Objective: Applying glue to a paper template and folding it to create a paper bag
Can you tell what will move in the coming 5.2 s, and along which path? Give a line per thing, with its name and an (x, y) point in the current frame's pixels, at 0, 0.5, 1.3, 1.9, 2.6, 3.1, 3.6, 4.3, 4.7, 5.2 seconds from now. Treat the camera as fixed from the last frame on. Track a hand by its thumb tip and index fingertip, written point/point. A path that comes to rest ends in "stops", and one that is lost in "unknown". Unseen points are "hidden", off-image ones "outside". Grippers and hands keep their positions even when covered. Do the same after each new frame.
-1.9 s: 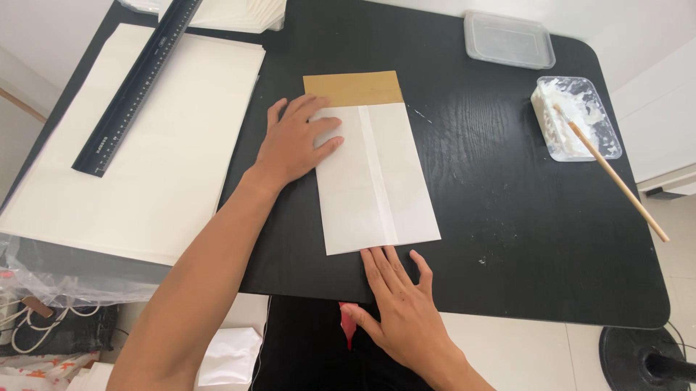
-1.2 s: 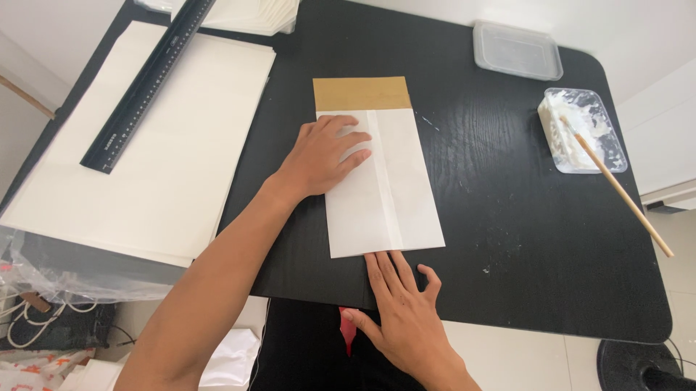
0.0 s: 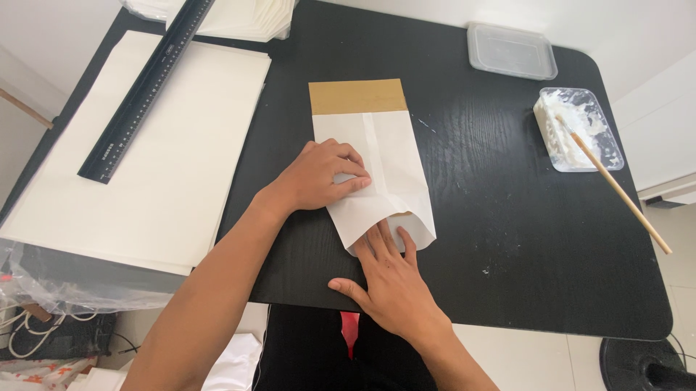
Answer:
left hand: (366, 180)/(367, 184) (368, 191)/(364, 191) (321, 212)/(325, 209) (324, 215)/(323, 220) (422, 207)/(416, 199) (354, 217)/(353, 212) (323, 210)/(328, 210) (336, 196)/(335, 201) (339, 188)/(338, 198) (340, 196)/(341, 202)
right hand: (330, 277)/(348, 229) (334, 284)/(348, 236) (339, 288)/(352, 246) (345, 286)/(359, 254) (346, 285)/(361, 257) (346, 283)/(358, 248) (346, 276)/(358, 232) (345, 254)/(372, 195) (348, 246)/(370, 197) (348, 249)/(368, 214)

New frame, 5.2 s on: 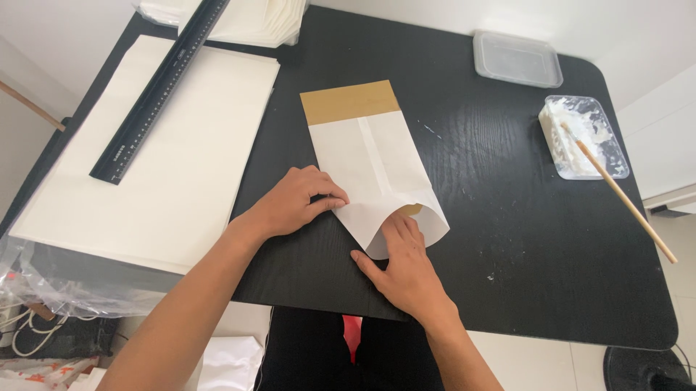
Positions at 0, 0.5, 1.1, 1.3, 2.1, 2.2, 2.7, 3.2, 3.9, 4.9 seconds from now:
left hand: (345, 199)/(346, 205) (343, 195)/(345, 198) (341, 189)/(344, 195) (340, 186)/(343, 192) (337, 177)/(340, 177) (338, 178)/(339, 178) (336, 177)/(336, 178) (332, 177)/(335, 178) (342, 184)/(342, 193) (342, 183)/(342, 194)
right hand: (353, 252)/(373, 217) (353, 247)/(370, 208) (351, 241)/(383, 186) (380, 239)/(395, 184) (427, 182)/(424, 175) (427, 181)/(424, 176) (427, 182)/(421, 176) (427, 183)/(420, 174) (362, 227)/(366, 198) (360, 227)/(357, 218)

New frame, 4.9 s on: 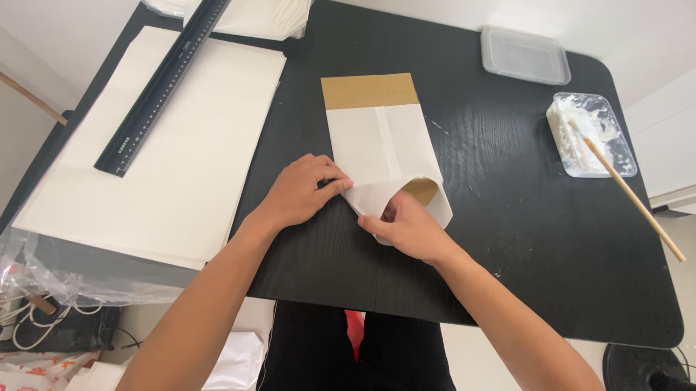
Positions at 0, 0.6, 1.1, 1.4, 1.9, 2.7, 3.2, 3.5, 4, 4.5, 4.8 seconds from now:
left hand: (348, 178)/(348, 189) (349, 177)/(350, 183) (353, 171)/(350, 186) (350, 175)/(343, 189) (357, 189)/(344, 197) (347, 177)/(343, 180) stops
right hand: (366, 223)/(363, 213) (365, 225)/(368, 189) (369, 226)/(371, 196) (371, 224)/(372, 203) (372, 243)/(377, 217) (456, 185)/(451, 162) (441, 195)/(430, 178) (439, 188)/(429, 178) (438, 219)/(426, 204) (424, 246)/(407, 240) (421, 247)/(403, 243)

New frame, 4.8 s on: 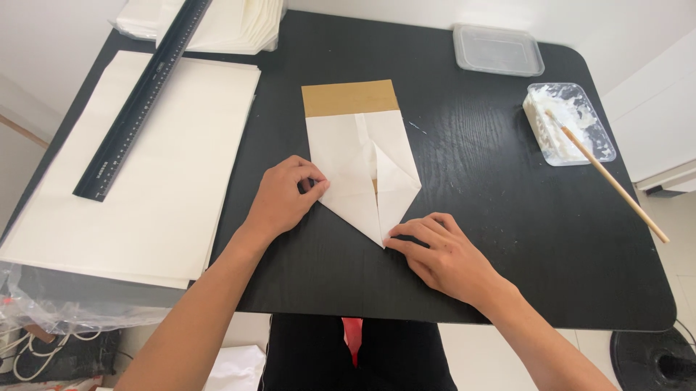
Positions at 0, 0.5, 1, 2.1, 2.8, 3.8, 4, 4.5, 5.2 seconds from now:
left hand: (323, 182)/(324, 184) (322, 182)/(324, 183) (323, 183)/(325, 185) (326, 183)/(326, 189) (326, 184)/(326, 189) (363, 180)/(368, 147) (381, 179)/(414, 151) (408, 173)/(412, 174) (410, 168)/(410, 171)
right hand: (406, 250)/(388, 247) (367, 238)/(358, 223) (331, 244)/(334, 210) (374, 286)/(381, 248) (380, 284)/(386, 254) (425, 173)/(414, 172) (435, 166)/(419, 167) (436, 168)/(420, 172) (430, 175)/(418, 174)

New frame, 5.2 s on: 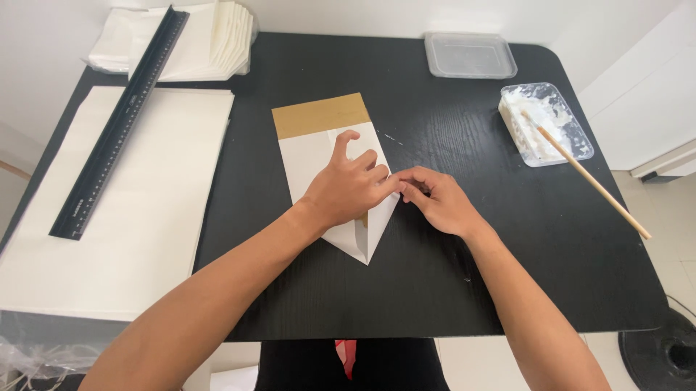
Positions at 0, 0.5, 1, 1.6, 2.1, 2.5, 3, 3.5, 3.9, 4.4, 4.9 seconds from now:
left hand: (382, 182)/(383, 185) (337, 170)/(349, 149) (298, 203)/(303, 201) (297, 206)/(301, 205) (297, 208)/(302, 204) (301, 207)/(305, 206) (301, 207)/(305, 207) (300, 207)/(305, 207) (300, 207)/(304, 207) (298, 203)/(303, 203) (298, 203)/(304, 201)
right hand: (403, 187)/(392, 186) (397, 192)/(389, 185) (393, 196)/(389, 184) (394, 194)/(388, 184) (303, 197)/(302, 191) (316, 199)/(319, 193) (326, 175)/(331, 171) (334, 165)/(335, 161) (321, 145)/(325, 144) (382, 190)/(380, 191) (377, 188)/(372, 185)

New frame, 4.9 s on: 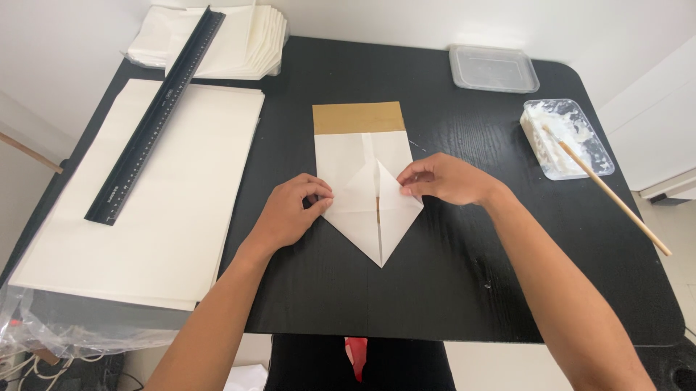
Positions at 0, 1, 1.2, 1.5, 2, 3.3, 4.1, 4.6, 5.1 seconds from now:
left hand: (327, 201)/(332, 199) (334, 197)/(341, 193) (334, 197)/(340, 194) (334, 197)/(340, 194) (340, 196)/(341, 184) (380, 164)/(388, 158) (400, 183)/(400, 179) (396, 188)/(392, 177) (390, 171)/(391, 159)
right hand: (405, 191)/(399, 187) (407, 191)/(402, 190) (401, 187)/(398, 185) (392, 174)/(389, 171) (400, 181)/(393, 170) (410, 197)/(404, 188) (409, 199)/(407, 194) stops

